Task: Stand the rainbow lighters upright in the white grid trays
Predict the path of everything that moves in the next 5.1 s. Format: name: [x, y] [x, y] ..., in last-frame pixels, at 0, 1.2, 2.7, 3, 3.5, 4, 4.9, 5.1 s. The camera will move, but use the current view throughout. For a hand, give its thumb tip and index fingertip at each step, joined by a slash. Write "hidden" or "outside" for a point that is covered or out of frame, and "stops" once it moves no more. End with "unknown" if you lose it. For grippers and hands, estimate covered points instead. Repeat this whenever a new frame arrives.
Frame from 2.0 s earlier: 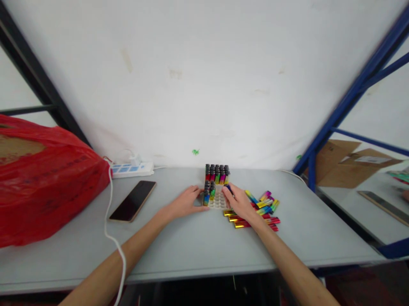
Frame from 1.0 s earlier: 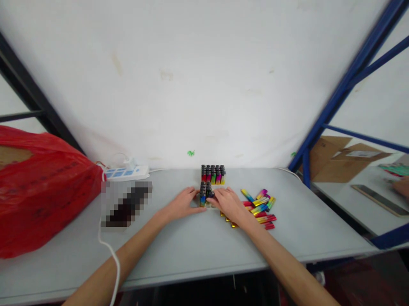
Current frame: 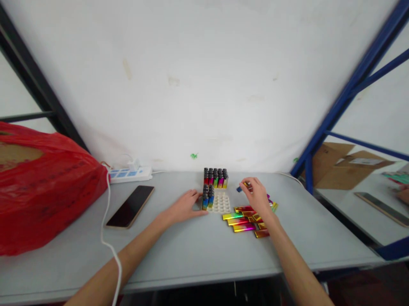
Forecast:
blue rainbow lighter: [243, 187] [242, 191] [211, 201] [212, 201] [212, 201] [207, 204] stops
gold lighter: hidden hidden hidden hidden hidden [242, 208] [245, 187] [239, 191]
right hand: [240, 183]/[241, 184] [231, 186]/[240, 199] [209, 205]/[212, 203] [208, 206]/[213, 202] [210, 206]/[213, 202] [234, 200]/[232, 203] [242, 191]/[239, 188] [234, 188]/[231, 192]

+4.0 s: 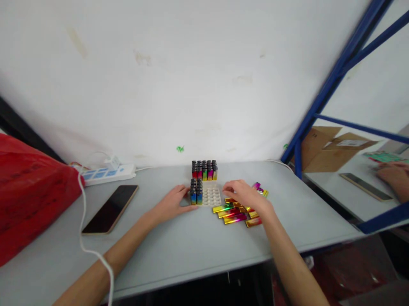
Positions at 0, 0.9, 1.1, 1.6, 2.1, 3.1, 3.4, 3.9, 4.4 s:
white grid tray: [206, 196] [203, 198] [200, 199] stops
gold lighter: [231, 201] [233, 179] [226, 184] [218, 185] [221, 184] [203, 190] stops
red rainbow lighter: hidden hidden hidden hidden hidden hidden hidden [233, 199] [230, 177]
right hand: [224, 192]/[223, 195] [232, 182]/[228, 179] [223, 180]/[220, 184] [214, 178]/[218, 188] [211, 182]/[226, 191] [205, 189]/[207, 193] [212, 193]/[209, 189] [229, 201]/[223, 198] [225, 177]/[226, 177]

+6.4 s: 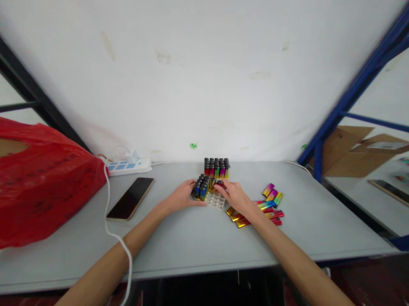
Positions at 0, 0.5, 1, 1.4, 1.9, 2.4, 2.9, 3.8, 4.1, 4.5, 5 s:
purple rainbow lighter: [268, 190] [268, 190] [270, 184] [240, 173] [236, 175] [232, 180] [223, 188] [213, 186] stops
purple rainbow lighter: [272, 196] [272, 196] [272, 196] [272, 196] [272, 196] [272, 196] [272, 196] [272, 196] [272, 196] [272, 196] [267, 183]
red rainbow lighter: [241, 215] [241, 215] [241, 215] [241, 215] [241, 215] hidden hidden hidden hidden [238, 203] [234, 200]
purple rainbow lighter: [246, 221] [246, 221] [246, 221] [246, 221] [246, 221] [246, 221] [246, 221] hidden hidden [249, 209] [242, 208]
right hand: [214, 186]/[217, 189] [211, 190]/[217, 191] [263, 185]/[267, 181] [236, 174]/[235, 169] [227, 170]/[234, 182] [223, 177]/[229, 187] [217, 184]/[220, 192] [209, 191]/[215, 191] [228, 197]/[230, 188] [249, 207]/[249, 191] [246, 197]/[246, 182]

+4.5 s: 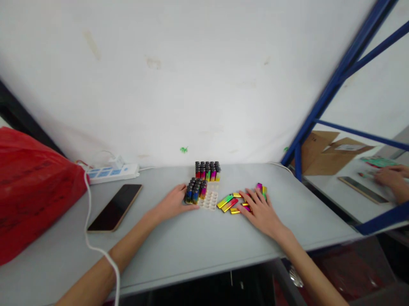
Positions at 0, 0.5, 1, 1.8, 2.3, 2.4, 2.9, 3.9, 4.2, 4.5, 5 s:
green rainbow lighter: [264, 192] [264, 192] [263, 183] [214, 177] [218, 185] [217, 186] [209, 197] [203, 197] stops
purple rainbow lighter: [259, 188] [255, 184] [250, 183] stops
right hand: [239, 208]/[239, 193] [237, 199]/[236, 184] [259, 185]/[260, 181] [215, 173]/[215, 181] [211, 183]/[219, 193] [211, 184]/[217, 192] [203, 193]/[208, 198] [194, 198]/[196, 202] [141, 255]/[140, 221] [121, 289]/[114, 255] [217, 226]/[211, 220]

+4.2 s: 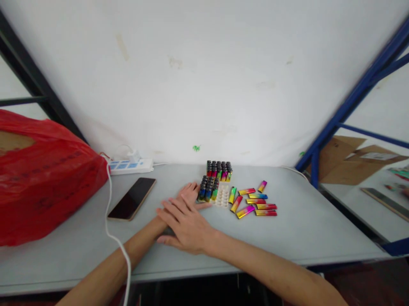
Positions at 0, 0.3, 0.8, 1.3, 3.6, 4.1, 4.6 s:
red rainbow lighter: [266, 212] [266, 212] [266, 212] [266, 212] [227, 182] [219, 195] [213, 196]
right hand: [155, 246]/[155, 213] [137, 274]/[131, 242] [227, 226]/[221, 220] [276, 211]/[270, 205] [223, 184]/[222, 188] [212, 195]/[216, 200] [253, 177]/[255, 175]

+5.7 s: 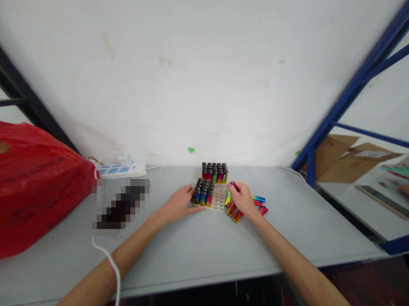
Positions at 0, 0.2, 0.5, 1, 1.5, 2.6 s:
purple rainbow lighter: [235, 186] [232, 185] [227, 188] [221, 188] [218, 187] [218, 187]
right hand: [226, 183]/[234, 194] [225, 182]/[229, 192] [222, 184]/[227, 194] [218, 189]/[219, 192] [235, 182]/[231, 180] [234, 177]/[235, 187]

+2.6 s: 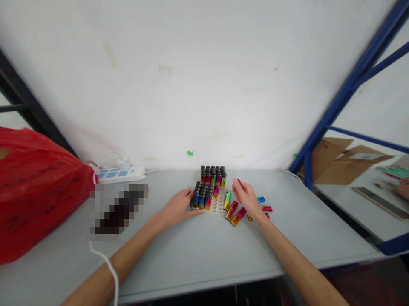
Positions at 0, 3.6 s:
red rainbow lighter: [240, 185] [215, 194]
green rainbow lighter: [227, 201] [234, 187]

